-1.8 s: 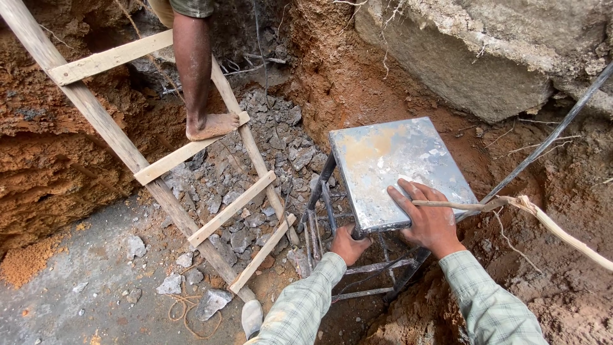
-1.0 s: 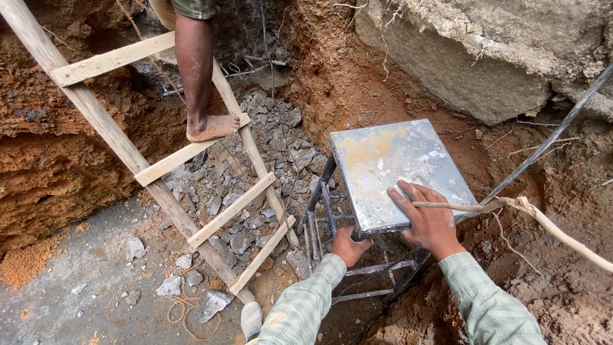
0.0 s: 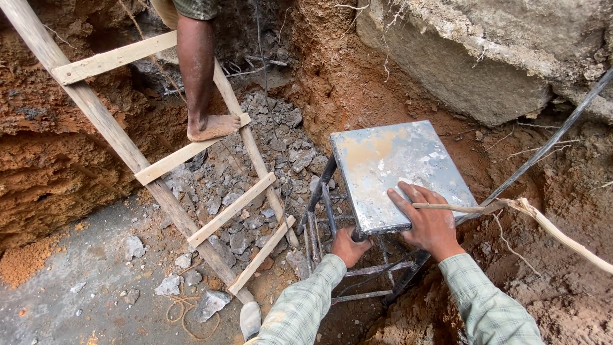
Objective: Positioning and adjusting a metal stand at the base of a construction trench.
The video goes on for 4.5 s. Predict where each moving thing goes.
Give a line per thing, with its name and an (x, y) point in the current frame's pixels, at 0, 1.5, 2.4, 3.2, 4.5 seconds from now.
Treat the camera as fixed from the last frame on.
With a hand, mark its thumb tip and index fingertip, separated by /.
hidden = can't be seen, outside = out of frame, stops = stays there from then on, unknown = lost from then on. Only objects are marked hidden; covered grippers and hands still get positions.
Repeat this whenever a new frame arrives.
metal stand with square top: (394, 184) (393, 185) (394, 185) (394, 186) (355, 188)
left hand: (371, 242)/(365, 241) (370, 243)/(366, 241) (372, 241)/(367, 242) (373, 240)/(368, 235) (362, 234)/(356, 227)
right hand: (404, 235)/(388, 191) (404, 234)/(389, 193) (401, 232)/(388, 189) (398, 232)/(390, 194) (395, 215)/(392, 192)

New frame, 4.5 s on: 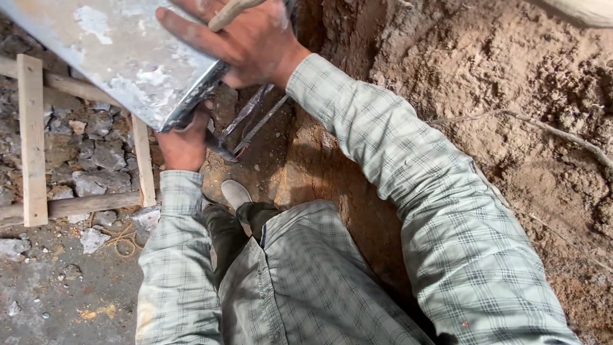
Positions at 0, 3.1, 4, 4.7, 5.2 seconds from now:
metal stand with square top: (129, 48) outside (229, 23) (225, 24) (203, 25)
left hand: (209, 106)/(198, 100) (274, 101)/(265, 94) (253, 112)/(247, 104) (255, 116)/(251, 111) (244, 114)/(237, 108)
right hand: (228, 47)/(171, 19) (265, 71)/(230, 15) (266, 54)/(239, 30) (271, 65)/(239, 38) (256, 77)/(222, 37)

